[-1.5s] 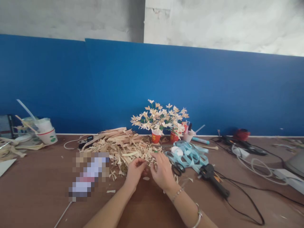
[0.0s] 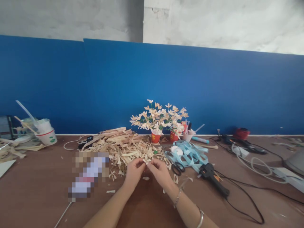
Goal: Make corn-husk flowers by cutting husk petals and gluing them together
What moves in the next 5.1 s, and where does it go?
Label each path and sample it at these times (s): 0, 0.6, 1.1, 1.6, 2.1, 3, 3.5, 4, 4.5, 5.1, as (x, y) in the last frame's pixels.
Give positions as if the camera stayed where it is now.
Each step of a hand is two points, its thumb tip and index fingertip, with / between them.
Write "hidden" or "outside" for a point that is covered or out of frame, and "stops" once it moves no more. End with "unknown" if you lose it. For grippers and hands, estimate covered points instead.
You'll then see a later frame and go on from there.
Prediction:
right hand: (148, 163)/(150, 170) (148, 163)/(149, 169) (151, 161)/(152, 165) (151, 162)/(152, 166) (151, 162)/(152, 167) (151, 163)/(152, 166) (151, 163)/(152, 167) (150, 162)/(152, 167) (152, 160)/(153, 166) (159, 153)/(158, 158)

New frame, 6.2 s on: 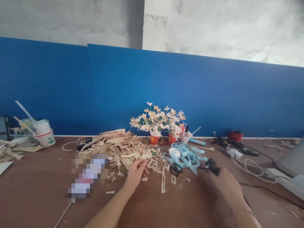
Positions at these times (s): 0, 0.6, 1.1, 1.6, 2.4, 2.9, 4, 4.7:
black hot glue gun: (212, 167) (222, 166) (163, 168) (157, 170) stops
right hand: (210, 171)/(215, 173) (212, 167)/(214, 168) (166, 172)/(164, 170) (159, 173)/(158, 171) stops

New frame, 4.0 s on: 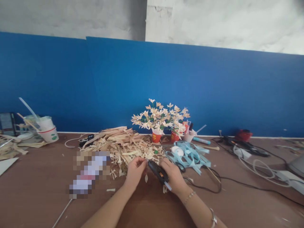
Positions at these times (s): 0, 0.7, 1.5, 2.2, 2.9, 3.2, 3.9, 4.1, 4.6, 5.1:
black hot glue gun: (159, 172) (159, 172) (159, 172) (163, 165) (212, 174) (213, 177) stops
cut corn-husk petal: (146, 178) (146, 178) (146, 178) (146, 178) (146, 178) (146, 178) (146, 177) (146, 174) (147, 168) (148, 162)
right hand: (159, 173)/(159, 172) (159, 173)/(160, 173) (159, 173)/(160, 173) (166, 170)/(164, 165) (210, 179)/(217, 180) unknown

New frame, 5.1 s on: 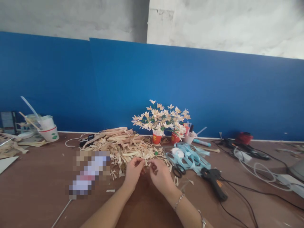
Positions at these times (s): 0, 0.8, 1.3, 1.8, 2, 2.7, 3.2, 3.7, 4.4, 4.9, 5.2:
small corn-husk flower: (145, 160) (148, 163) stops
left hand: (145, 161)/(144, 163) (149, 163)/(147, 167) (150, 164)/(148, 167) (150, 164)/(148, 168) (150, 164)/(148, 167) (150, 165)/(149, 164) (151, 166)/(149, 166) (150, 166)/(148, 166) (153, 169)/(149, 168) (148, 170)/(147, 168) (151, 167)/(148, 167)
right hand: (153, 169)/(148, 168) (152, 163)/(151, 166) (153, 164)/(152, 165) (153, 164)/(152, 165) (153, 164)/(151, 165) (155, 160)/(155, 165) (153, 161)/(153, 167) (152, 163)/(152, 167) (154, 163)/(152, 163) (148, 168)/(149, 169) (151, 166)/(149, 168)

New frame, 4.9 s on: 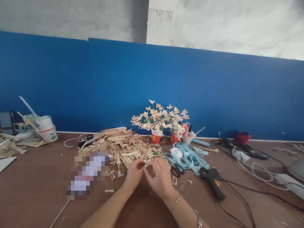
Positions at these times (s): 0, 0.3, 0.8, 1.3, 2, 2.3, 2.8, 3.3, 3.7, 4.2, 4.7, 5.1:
right hand: (147, 168)/(147, 169) (150, 166)/(148, 168) (150, 167)/(147, 168) (152, 166)/(150, 168) (152, 168)/(149, 169) (154, 170)/(150, 168) (153, 165)/(154, 169) (151, 164)/(153, 171) (151, 164)/(151, 171) (151, 164)/(153, 170) (151, 163)/(153, 171) (154, 160)/(152, 164)

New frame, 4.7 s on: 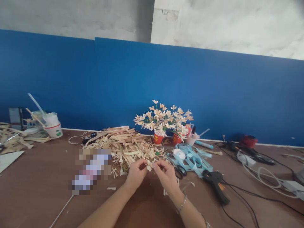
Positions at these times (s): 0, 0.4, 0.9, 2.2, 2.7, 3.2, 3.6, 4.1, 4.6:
left hand: (150, 168)/(150, 166) (151, 169)/(151, 168) (151, 167)/(150, 167) (151, 171)/(151, 174) (148, 168)/(149, 171) (147, 165)/(148, 168) (147, 165)/(149, 167) (146, 165)/(149, 168) (148, 166)/(149, 165)
right hand: (154, 164)/(155, 171) (157, 160)/(155, 164) (155, 164)/(157, 168) (156, 164)/(157, 167) (157, 160)/(156, 166) (151, 168)/(155, 172) stops

